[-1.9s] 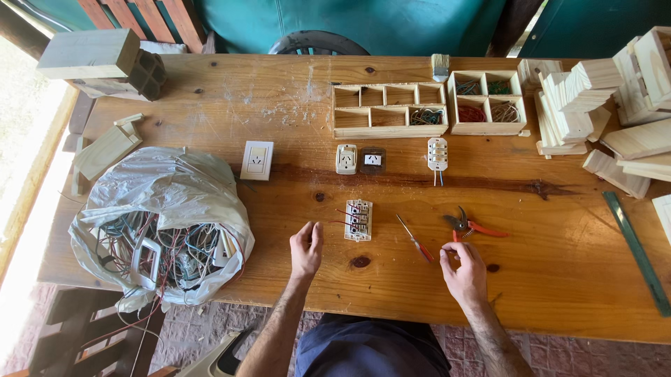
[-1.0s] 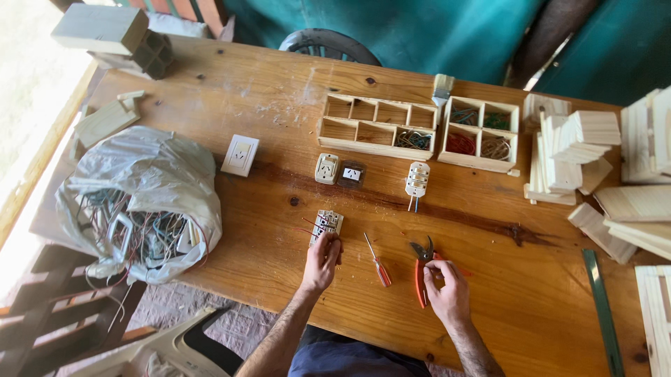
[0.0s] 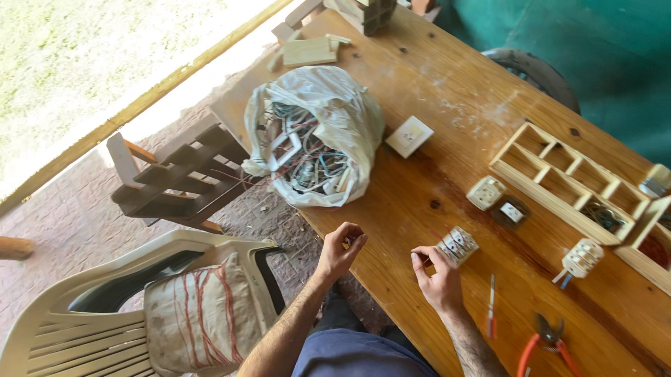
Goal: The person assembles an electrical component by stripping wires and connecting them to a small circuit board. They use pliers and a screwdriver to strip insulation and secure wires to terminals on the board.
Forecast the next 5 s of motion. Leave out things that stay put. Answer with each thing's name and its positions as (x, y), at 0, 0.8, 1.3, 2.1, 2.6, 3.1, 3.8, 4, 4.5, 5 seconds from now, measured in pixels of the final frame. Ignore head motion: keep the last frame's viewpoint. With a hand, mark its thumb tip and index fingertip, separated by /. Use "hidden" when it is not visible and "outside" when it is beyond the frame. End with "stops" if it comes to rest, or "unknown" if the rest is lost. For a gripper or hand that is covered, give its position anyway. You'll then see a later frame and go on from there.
long white wire: hidden hidden (297, 217) (310, 225) (301, 229) (274, 212) (243, 191) (248, 195) (316, 201) (359, 212)
left hand: (365, 237)/(361, 238) (287, 200)/(286, 195) (292, 200)/(296, 199) (321, 206)/(323, 210) (308, 194)/(313, 202) (246, 195)/(252, 197) (239, 210)/(242, 205) (242, 192)/(253, 191) (315, 194)/(311, 198) (370, 225)/(361, 227)
right hand: (415, 256)/(413, 255) (304, 212)/(302, 206) (297, 217)/(295, 215) (299, 242)/(306, 250) (306, 236)/(310, 237) (265, 240)/(278, 250) (248, 212)/(246, 215) (252, 226)/(249, 228) (330, 241)/(324, 242) (391, 270)/(390, 262)

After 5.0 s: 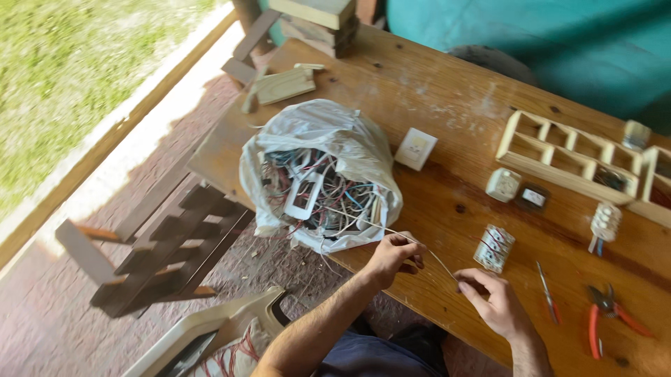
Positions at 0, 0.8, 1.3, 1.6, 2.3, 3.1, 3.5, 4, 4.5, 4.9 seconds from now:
red-handled cutting pliers: (606, 308) (606, 308) (606, 308) (606, 308) (606, 308) (596, 299) (565, 303) (523, 289) stops
long white wire: (407, 237) (432, 252) (464, 267) (469, 273) (462, 276) (446, 268) (451, 267) (440, 265) stops
left hand: (426, 247)/(418, 251) (477, 273)/(478, 287) (543, 302)/(538, 298) (544, 305)/(542, 304) (530, 293)/(528, 293) (512, 257)/(509, 263) (513, 261)/(509, 269) (505, 265)/(502, 270) (505, 271)/(502, 273) (506, 273)/(504, 274)
right hand: (462, 285)/(455, 276) (522, 295)/(521, 293) (552, 305)/(547, 308) (558, 310)/(553, 314) (576, 328)/(628, 303) (591, 326)/(602, 305) (569, 327)/(553, 309) (526, 303)/(520, 291) stops

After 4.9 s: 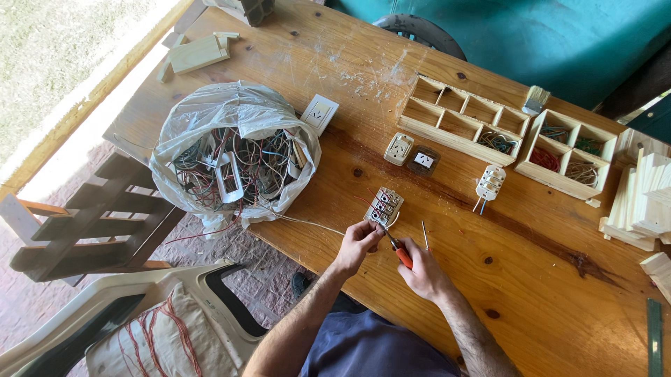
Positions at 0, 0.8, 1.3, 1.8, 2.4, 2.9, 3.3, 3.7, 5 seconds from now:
red-handled cutting pliers: (397, 246) (394, 246) (396, 247) (394, 247) (394, 250) (406, 251) (415, 254) (425, 256) (450, 251)
long white wire: (316, 224) (314, 224) (319, 225) (319, 223) (318, 223) (319, 223) (350, 213) stops
left hand: (383, 231)/(383, 233) (383, 230)/(380, 233) (383, 231)/(382, 233) (382, 232)/(380, 235) (382, 236)/(379, 239) (380, 240)/(381, 240) (327, 197)/(323, 196) (322, 198)/(321, 195) (396, 203)/(393, 193)
right hand: (401, 262)/(396, 250) (399, 265)/(390, 249) (402, 267)/(393, 253) (400, 269)/(390, 251) (400, 271)/(391, 254) (410, 272)/(403, 251) (421, 277)/(413, 256) (428, 279)/(420, 258) (445, 276)/(440, 256)

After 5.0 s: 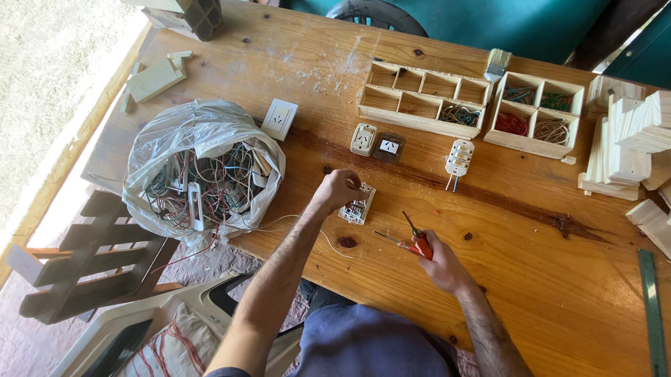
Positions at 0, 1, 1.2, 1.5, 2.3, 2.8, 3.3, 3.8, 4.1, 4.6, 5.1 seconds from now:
red-handled cutting pliers: (418, 237) (415, 239) (414, 238) (408, 240) (407, 240) (405, 242) (404, 240) (405, 243) (406, 242) (404, 246) (411, 249)
left hand: (364, 196)/(360, 187) (366, 197)/(362, 188) (383, 215)/(383, 200) (385, 223)/(387, 209) (381, 230)/(384, 209) (381, 230)/(385, 212) (385, 229)/(387, 217) (388, 231)/(386, 227) (387, 232)/(389, 226) (383, 234)/(385, 228) (391, 233)/(392, 230)
right hand: (422, 261)/(415, 241) (419, 261)/(415, 244) (420, 260)/(412, 244) (415, 265)/(406, 249) (414, 266)/(407, 254) (409, 266)/(404, 257) (410, 252)/(416, 232) (412, 249)/(415, 232) (410, 258)/(413, 236) (410, 263)/(406, 241) (413, 263)/(410, 248)

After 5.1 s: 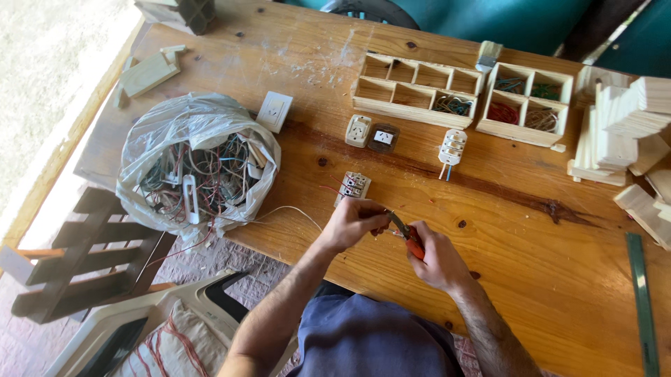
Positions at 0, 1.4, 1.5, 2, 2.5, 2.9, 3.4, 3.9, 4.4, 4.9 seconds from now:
red-handled cutting pliers: (408, 236) (440, 241) (437, 244) (421, 239) (421, 246) (422, 247) (427, 241) (429, 241) (433, 239) (424, 240)
short white wire piece: (388, 213) (428, 213) (423, 217) (403, 210) (404, 221) (403, 220) (406, 217) (406, 218) (408, 223) (400, 220)
left hand: (388, 220)/(389, 217) (426, 218)/(427, 221) (421, 220)/(420, 224) (406, 214)/(406, 211) (400, 225)/(404, 229) (397, 225)/(404, 225) (396, 221)/(407, 220) (392, 224)/(409, 215) (392, 241)/(414, 214) (386, 231)/(400, 225)
right hand: (410, 250)/(406, 235) (439, 252)/(440, 240) (436, 251)/(436, 238) (423, 251)/(421, 235) (418, 252)/(414, 235) (413, 252)/(407, 244) stops

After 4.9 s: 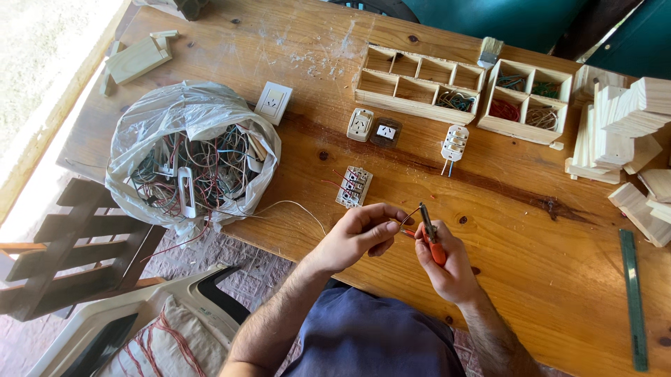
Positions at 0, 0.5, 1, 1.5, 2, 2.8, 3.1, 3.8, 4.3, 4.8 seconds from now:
red-handled cutting pliers: (431, 235) (419, 233) (436, 221) (469, 183) (471, 172) (473, 204) (471, 198) (449, 215) (400, 228) (339, 237)
long white wire: (295, 202) (295, 202) (295, 202) (295, 202) (295, 202) (295, 202) (295, 202) (295, 202) (288, 201) (175, 232)
short white wire piece: (410, 215) (389, 219) (386, 178) (456, 114) (457, 93) hidden hidden hidden hidden hidden
left hand: (396, 226)/(409, 220) (384, 228)/(384, 222) (378, 185)/(380, 180) (448, 115)/(448, 116) (442, 102)/(451, 95) (435, 144)/(433, 134) (440, 115)/(439, 113) (346, 195)/(348, 194) (328, 243)/(327, 240) (139, 229)/(151, 223)
right hand: (420, 244)/(415, 239) (410, 240)/(406, 232) (434, 233)/(445, 215) (463, 194)/(471, 192) (461, 178)/(471, 173) (461, 209)/(471, 204) (459, 205)/(469, 196) (439, 222)/(444, 219) (395, 234)/(397, 229) (338, 247)/(336, 240)

